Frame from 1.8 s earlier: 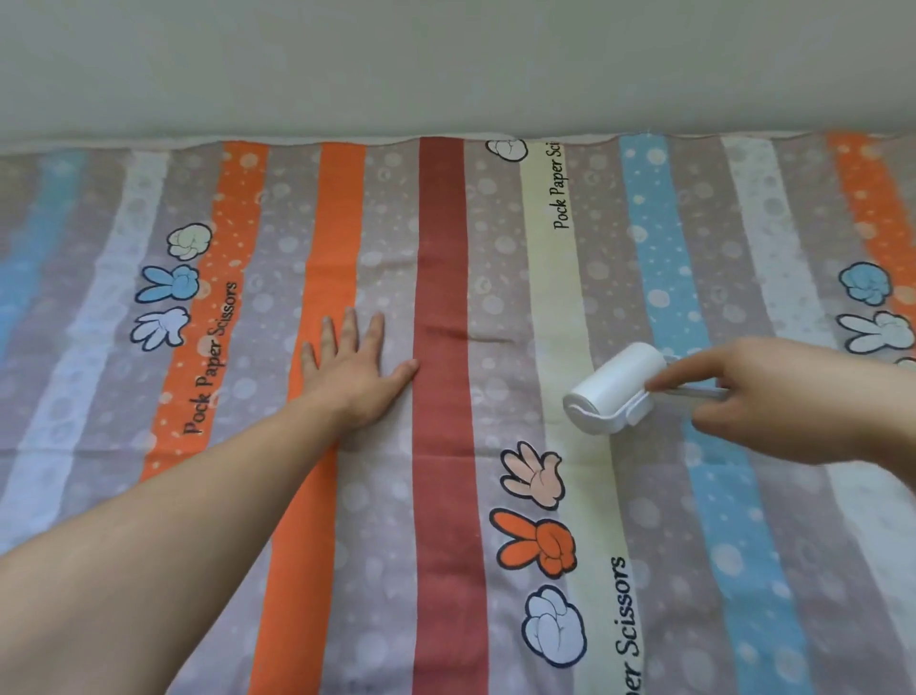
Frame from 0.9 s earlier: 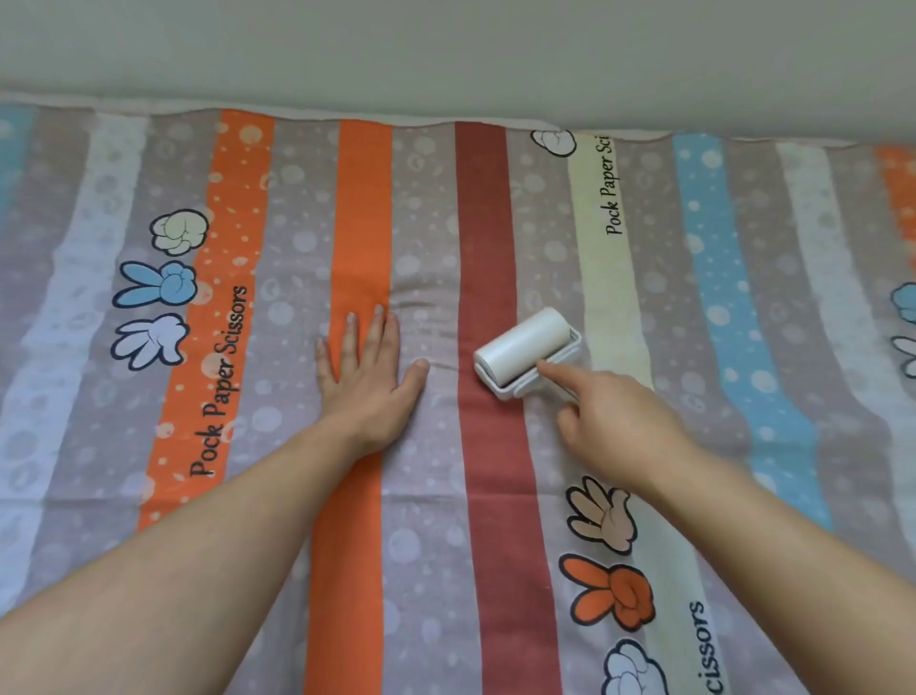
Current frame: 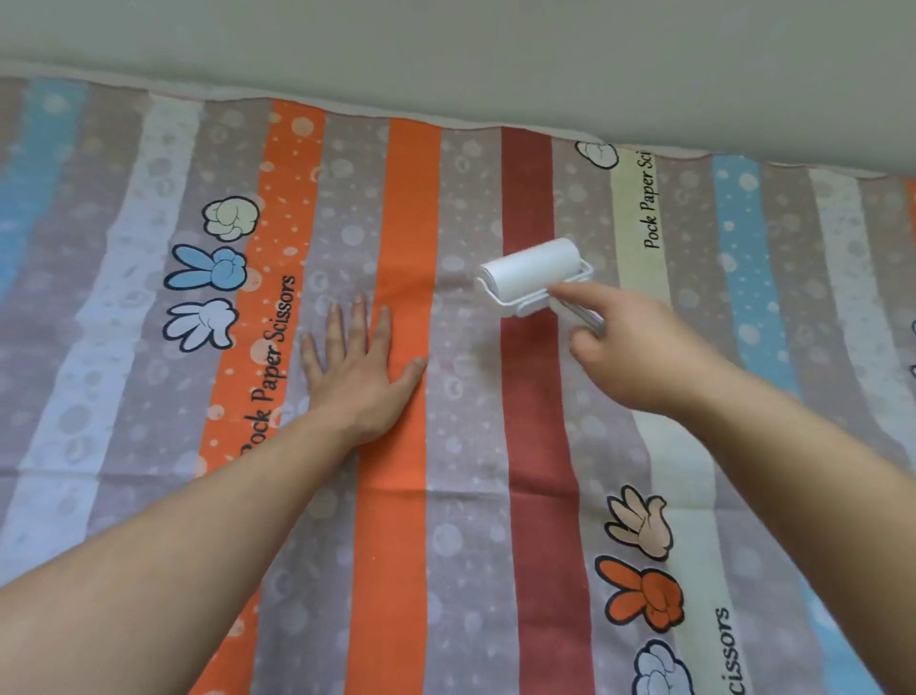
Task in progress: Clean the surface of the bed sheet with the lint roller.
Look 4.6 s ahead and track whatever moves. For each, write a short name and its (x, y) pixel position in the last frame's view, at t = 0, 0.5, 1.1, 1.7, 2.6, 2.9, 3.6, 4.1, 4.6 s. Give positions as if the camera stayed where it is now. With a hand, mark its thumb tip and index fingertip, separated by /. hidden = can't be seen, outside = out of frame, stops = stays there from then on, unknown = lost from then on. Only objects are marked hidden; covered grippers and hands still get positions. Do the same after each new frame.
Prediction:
white lint roller: (537, 279) (491, 301) (602, 449) (408, 235) (542, 457) (530, 391) (365, 298) (445, 423) (429, 417)
left hand: (418, 354)/(379, 300) (414, 357)/(379, 300) (418, 364)/(373, 312) (361, 342)/(317, 280) (348, 339)/(321, 284) (307, 382)/(276, 313) (285, 332)/(272, 279) (288, 329)/(271, 280) (237, 348)/(213, 294)
right hand: (582, 327)/(543, 278) (517, 347)/(497, 300) (658, 488)/(606, 442) (438, 280)/(418, 237) (601, 507)/(550, 456) (600, 444)/(546, 388) (391, 344)/(369, 300) (481, 473)/(447, 417) (489, 438)/(438, 413)

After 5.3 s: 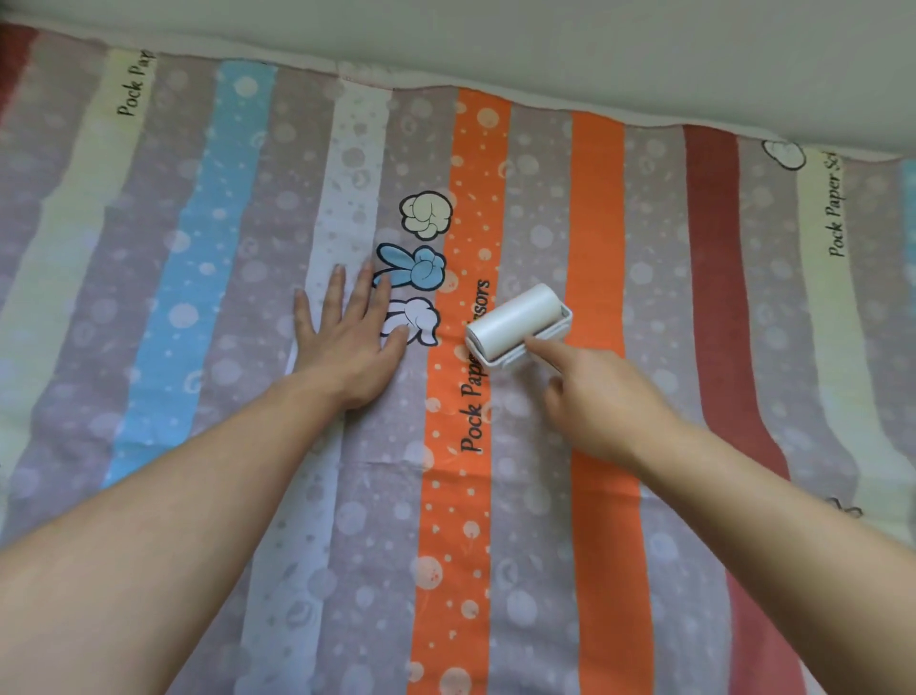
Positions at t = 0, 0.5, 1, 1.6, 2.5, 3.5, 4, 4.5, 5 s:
white lint roller: (520, 328) (646, 482) (410, 239) (435, 292) (549, 484) (387, 301) (462, 441) (342, 283) (311, 279)
left hand: (401, 322)/(380, 271) (403, 329)/(375, 280) (341, 306)/(319, 251) (349, 313)/(318, 252) (357, 355)/(320, 295) (307, 322)/(296, 269) (304, 327)/(289, 273) (255, 332)/(215, 270) (249, 327)/(222, 273)
right hand: (549, 379)/(520, 331) (713, 518)/(647, 474) (445, 288)/(422, 241) (462, 333)/(444, 292) (603, 528)/(553, 484) (413, 350)/(393, 310) (495, 477)/(472, 436) (391, 325)/(359, 282) (334, 327)/(320, 284)

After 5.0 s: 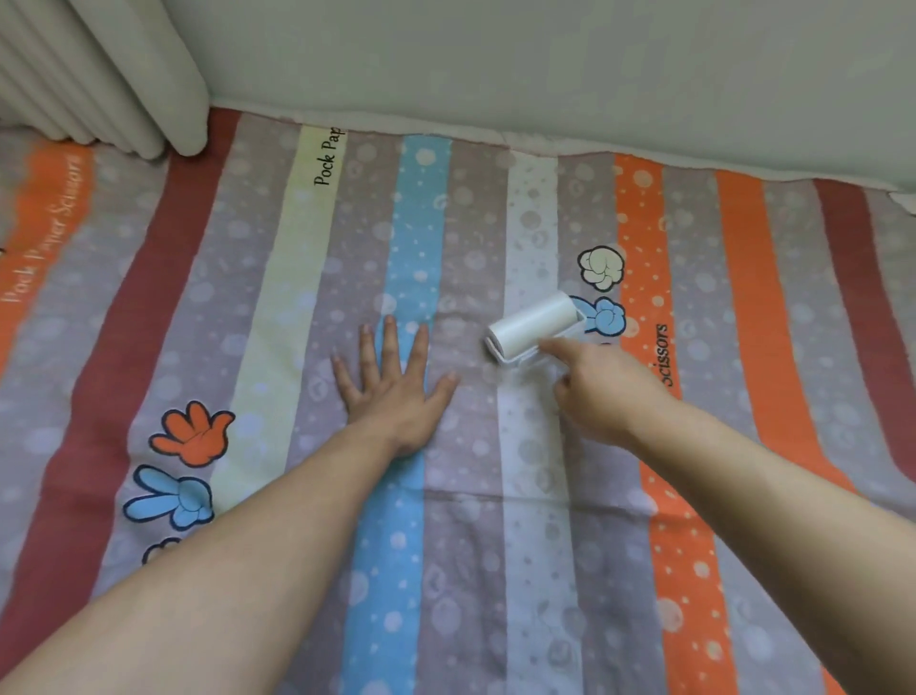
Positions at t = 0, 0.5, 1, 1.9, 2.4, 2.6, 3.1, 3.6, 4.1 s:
white lint roller: (537, 331) (656, 483) (484, 309) (510, 413) (586, 479) (527, 373) (401, 272) (465, 394) (544, 495)
left hand: (456, 375)/(419, 324) (452, 376)/(415, 326) (389, 377)/(347, 324) (387, 371)/(339, 318) (387, 389)/(342, 336) (372, 367)/(337, 320) (329, 335)/(292, 297) (334, 334)/(300, 298) (331, 399)/(302, 343)
right hand: (568, 375)/(538, 334) (717, 527)/(660, 483) (524, 354)/(487, 308) (548, 457)/(515, 408) (648, 518)/(591, 469) (578, 425)/(532, 368) (417, 326)/(401, 273) (496, 448)/(472, 391) (595, 545)/(544, 493)

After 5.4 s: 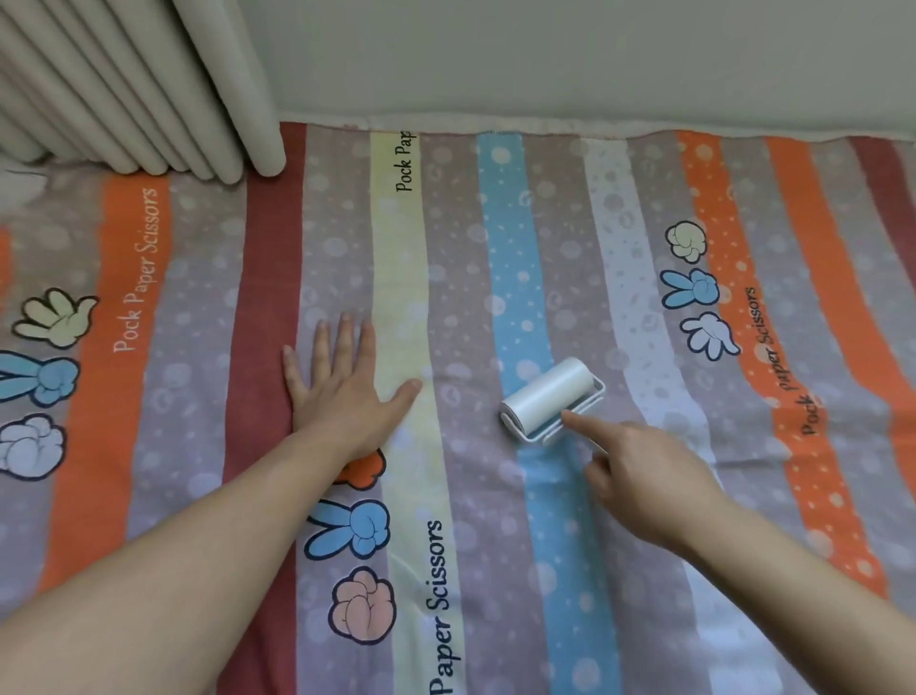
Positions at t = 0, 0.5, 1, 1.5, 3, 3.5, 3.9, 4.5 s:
white lint roller: (552, 401) (642, 483) (406, 268) (463, 386) (401, 376) (509, 496) (330, 329) (308, 337)
left hand: (417, 374)/(362, 317) (386, 403)/(346, 349) (372, 383)/(319, 322) (368, 381)/(319, 322) (294, 350)/(256, 307) (308, 450)/(266, 387) (287, 425)/(232, 347) (237, 374)/(207, 318)
right hand: (590, 449)/(556, 401) (706, 509)/(640, 468) (441, 327)/(413, 274) (490, 431)/(462, 385) (435, 421)/(405, 380) (554, 524)/(508, 480) (362, 373)/(341, 322) (329, 379)/(316, 341)

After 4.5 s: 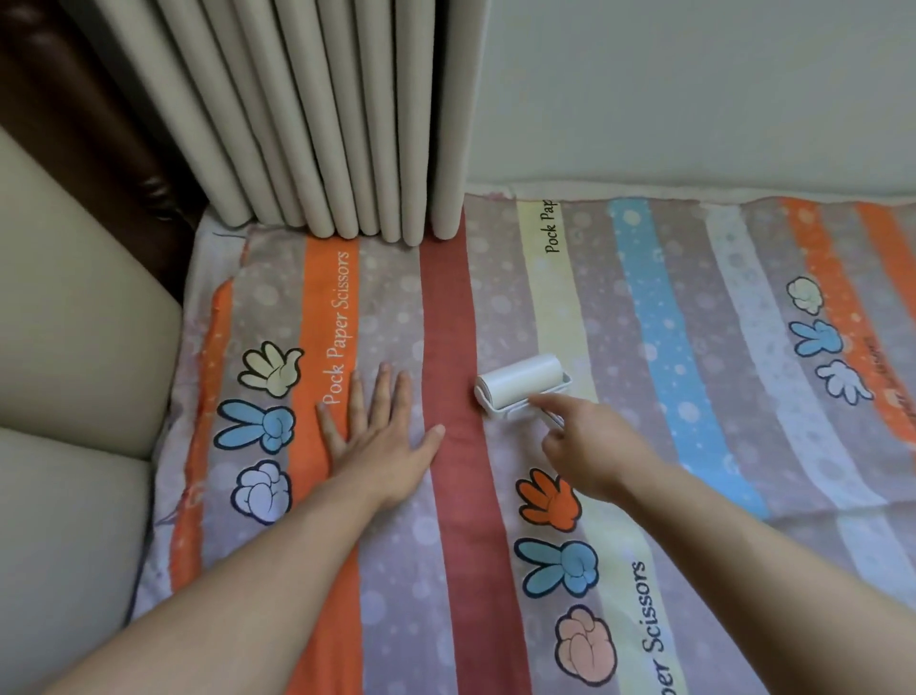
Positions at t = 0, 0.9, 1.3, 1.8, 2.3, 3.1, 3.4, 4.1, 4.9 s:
white lint roller: (522, 387) (650, 513) (449, 353) (537, 477) (584, 491) (467, 455) (529, 521) (357, 360) (499, 536)
left hand: (441, 420)/(402, 367) (426, 432)/(388, 378) (397, 430)/(374, 377) (405, 431)/(381, 377) (376, 442)/(327, 394) (342, 430)/(313, 384) (351, 438)/(314, 388) (317, 464)/(286, 398) (328, 448)/(267, 401)
right hand: (554, 427)/(524, 390) (719, 531)/(658, 507) (474, 395)/(451, 354) (579, 512)/(537, 473) (665, 513)/(602, 500) (508, 493)/(468, 452) (585, 558)/(533, 515) (392, 401)/(362, 360) (563, 567)/(503, 541)

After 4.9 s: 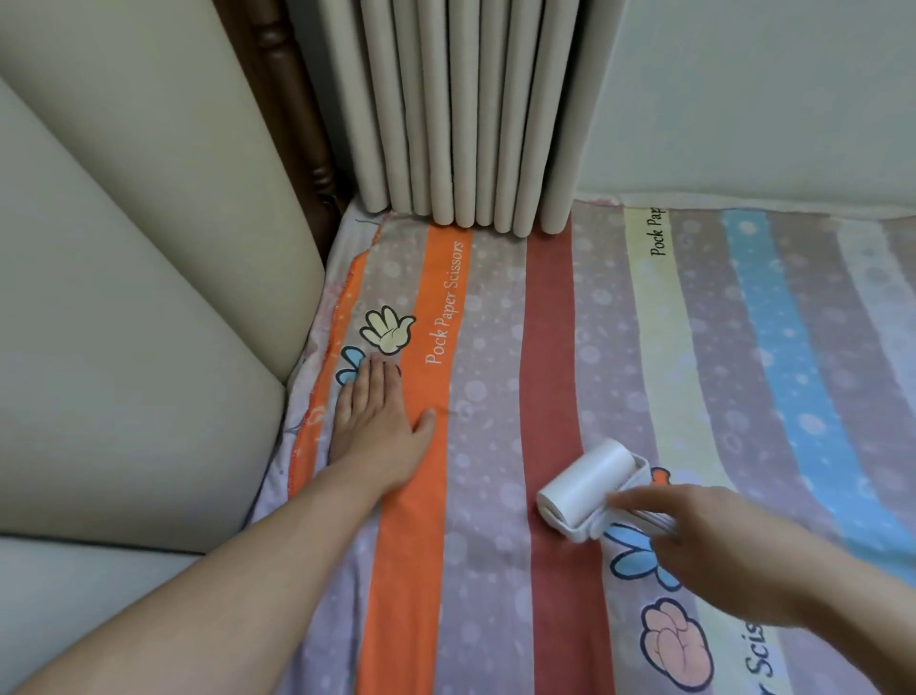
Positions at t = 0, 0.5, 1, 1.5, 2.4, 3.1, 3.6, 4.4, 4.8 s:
white lint roller: (593, 490) (436, 309) (421, 340) (448, 363) (437, 344) (455, 361) (555, 413) (400, 363) (441, 449)
left hand: (429, 399)/(383, 351) (403, 428)/(336, 377) (405, 426)/(332, 379) (362, 381)/(332, 342) (404, 252)/(414, 247) (405, 226)/(399, 237) (402, 324)/(403, 310) (381, 485)/(336, 445) (360, 496)/(330, 436)
right hand: (661, 528)/(596, 496) (464, 348)/(439, 312) (456, 369)/(424, 346) (474, 389)/(451, 363) (465, 378)/(442, 335) (493, 400)/(467, 343) (619, 452)/(566, 400) (442, 405)/(408, 366) (475, 485)/(442, 448)

